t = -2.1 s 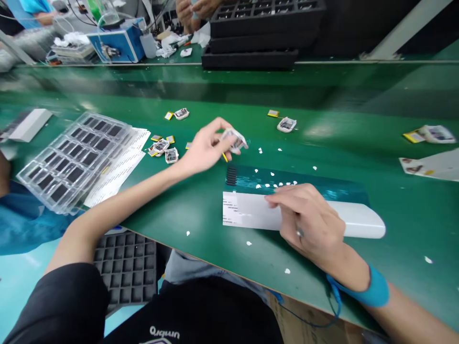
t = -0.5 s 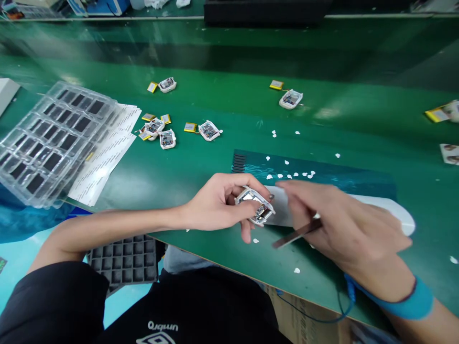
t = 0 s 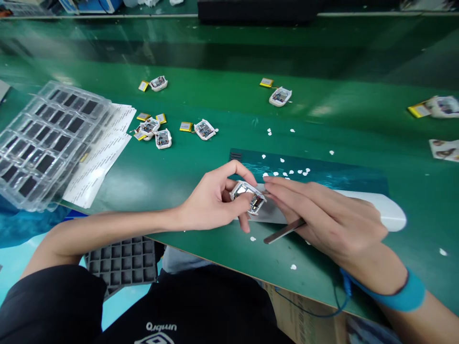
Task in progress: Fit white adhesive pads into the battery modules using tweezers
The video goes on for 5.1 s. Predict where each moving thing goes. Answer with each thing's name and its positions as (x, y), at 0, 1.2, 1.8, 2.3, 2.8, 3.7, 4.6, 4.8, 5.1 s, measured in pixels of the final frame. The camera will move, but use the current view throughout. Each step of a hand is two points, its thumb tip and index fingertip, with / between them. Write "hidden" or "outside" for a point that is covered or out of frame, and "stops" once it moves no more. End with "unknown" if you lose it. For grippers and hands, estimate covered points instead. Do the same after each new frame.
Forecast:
metal tweezers: (287, 230) (395, 244) (323, 190) (297, 192) (300, 185) (295, 184) (303, 178) (356, 173) (346, 191)
white module with yellow battery: (248, 198) (264, 206) (244, 191) (243, 191) (240, 184) (241, 185) (249, 208) (250, 203) (256, 192)
left hand: (263, 205)/(252, 188) (272, 212)/(269, 204) (251, 190)/(243, 189) (249, 187)/(242, 187) (250, 184)/(239, 182) (248, 183)/(247, 180) (252, 212)/(252, 211) (259, 205)/(262, 203) (258, 203)/(273, 184)
right hand: (279, 197)/(262, 186) (325, 199)/(283, 203) (282, 178)/(270, 199) (264, 188)/(253, 207) (274, 179)/(260, 206) (266, 182)/(261, 207) (274, 173)/(265, 201) (312, 160)/(291, 179) (299, 175)/(285, 194)

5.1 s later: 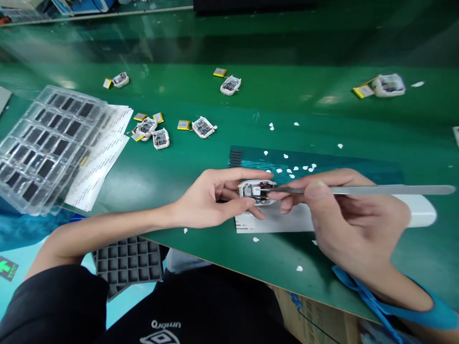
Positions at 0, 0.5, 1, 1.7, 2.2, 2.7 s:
metal tweezers: (355, 190) (339, 191) (334, 200) (322, 174) (307, 165) (308, 161)
white module with yellow battery: (257, 192) (259, 194) (253, 195) (241, 173) (247, 178) (248, 178)
left hand: (259, 204)/(275, 183) (261, 209)/(275, 178) (256, 200)/(272, 183) (236, 171)/(241, 173) (240, 176)/(249, 177) (239, 176)/(247, 181)
right hand: (302, 174)/(288, 193) (285, 180)/(278, 195) (282, 190)/(273, 196) (282, 170)/(268, 161) (279, 165)/(260, 161) (280, 161)/(264, 164)

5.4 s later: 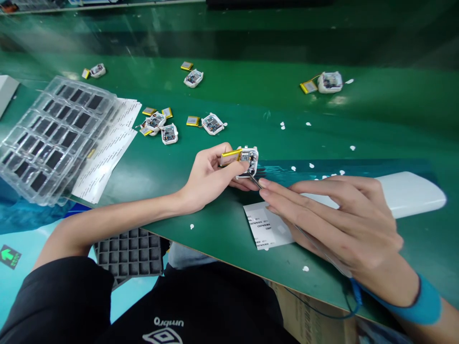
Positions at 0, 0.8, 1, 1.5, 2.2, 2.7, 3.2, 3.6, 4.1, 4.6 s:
metal tweezers: (294, 212) (300, 217) (296, 214) (303, 217) (300, 219) (309, 210) (369, 203) (307, 206) (311, 209) (285, 213)
white module with yellow battery: (247, 161) (247, 158) (247, 158) (167, 44) (140, 73) stops
white module with yellow battery: (194, 78) (194, 78) (194, 78) (194, 78) (184, 78) (260, 100) (267, 183) (260, 192) (263, 186) (256, 185)
left hand: (256, 164)/(231, 166) (260, 159)/(245, 151) (257, 160)/(243, 152) (183, 71)/(173, 54) (187, 95)/(181, 82) (252, 101)/(239, 98) (302, 207)/(269, 196) (263, 193)/(253, 201) (271, 181)/(271, 188) (262, 180)/(262, 187)
right hand: (280, 202)/(263, 190) (277, 193)/(265, 173) (273, 192)/(262, 177) (277, 189)/(274, 177) (275, 193)/(262, 187) (280, 187)/(275, 179) (308, 185)/(288, 187) (275, 189)/(268, 176) (281, 187)/(278, 185) (272, 188)/(265, 187)

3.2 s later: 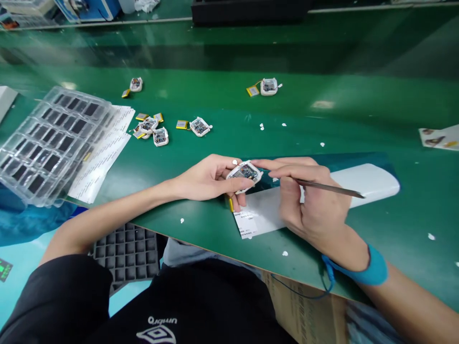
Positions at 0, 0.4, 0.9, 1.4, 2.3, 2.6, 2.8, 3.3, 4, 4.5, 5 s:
metal tweezers: (321, 186) (277, 193) (281, 196) (262, 202) (277, 200) (280, 193) (275, 202) (253, 204) (289, 183) (311, 174) (290, 168)
white module with yellow battery: (245, 176) (241, 185) (242, 179) (238, 180) (242, 185) (241, 184) (239, 182) (237, 183) (241, 198) (256, 255) (248, 218)
left hand: (269, 193)/(247, 187) (243, 186)/(236, 194) (248, 174)/(250, 181) (243, 174)/(244, 181) (250, 180)/(254, 185) (250, 180)/(245, 177) (246, 178)/(237, 174) (243, 186)/(238, 180) (254, 201)/(244, 195) (255, 257)/(242, 243) (246, 222)/(233, 214)
right hand: (278, 176)/(260, 178) (252, 182)/(245, 170) (259, 180)/(254, 177) (251, 181)/(244, 180) (261, 175)/(251, 175) (265, 173)/(251, 164) (279, 183)/(250, 173) (269, 188)/(238, 180) (246, 190)/(250, 196) (295, 157)/(272, 189) (274, 160)/(269, 191)

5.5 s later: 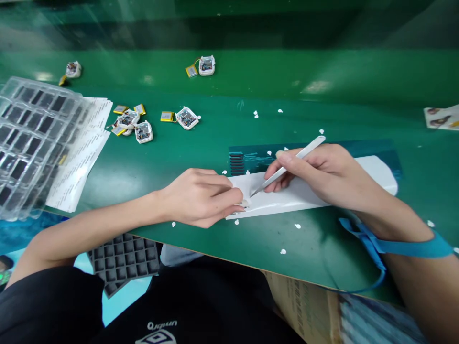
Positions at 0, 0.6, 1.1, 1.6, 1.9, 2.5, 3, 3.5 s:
metal tweezers: (288, 165) (287, 165) (294, 158) (316, 163) (312, 163) (314, 163) (308, 167) (328, 142)
white module with yellow battery: (242, 203) (241, 200) (239, 201) (243, 178) (245, 181) (244, 183) (240, 186) (232, 164)
left hand: (243, 209)/(228, 202) (243, 206)/(230, 201) (245, 205)/(232, 199) (244, 193)/(262, 168) (244, 196)/(262, 169) (246, 196)/(263, 172) (238, 194)/(258, 178) (231, 164)/(243, 158)
right hand: (270, 157)/(266, 187) (270, 161)/(268, 191) (285, 149)/(274, 178) (296, 150)/(277, 172) (291, 150)/(276, 171) (294, 153)/(272, 171) (285, 156)/(263, 181) (310, 136)/(287, 161)

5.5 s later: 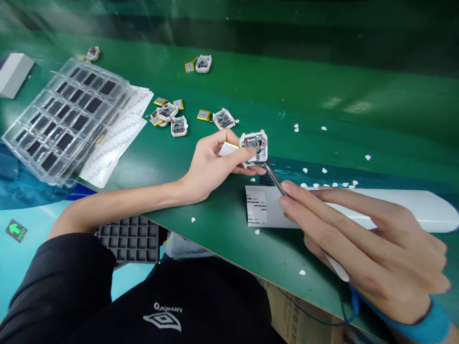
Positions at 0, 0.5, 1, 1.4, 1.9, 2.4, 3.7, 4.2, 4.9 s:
metal tweezers: (310, 224) (302, 223) (296, 223) (303, 219) (319, 220) (311, 224) (316, 229) (298, 234) (312, 241)
white module with yellow battery: (254, 148) (256, 154) (259, 152) (262, 147) (237, 71) (228, 58) stops
white module with yellow battery: (203, 64) (203, 64) (203, 64) (203, 64) (203, 64) hidden (313, 193) (286, 190) (288, 203)
left hand: (261, 148)/(237, 152) (261, 155)/(240, 159) (270, 156)/(252, 152) (264, 151)/(264, 134) (233, 96)/(235, 86) unknown

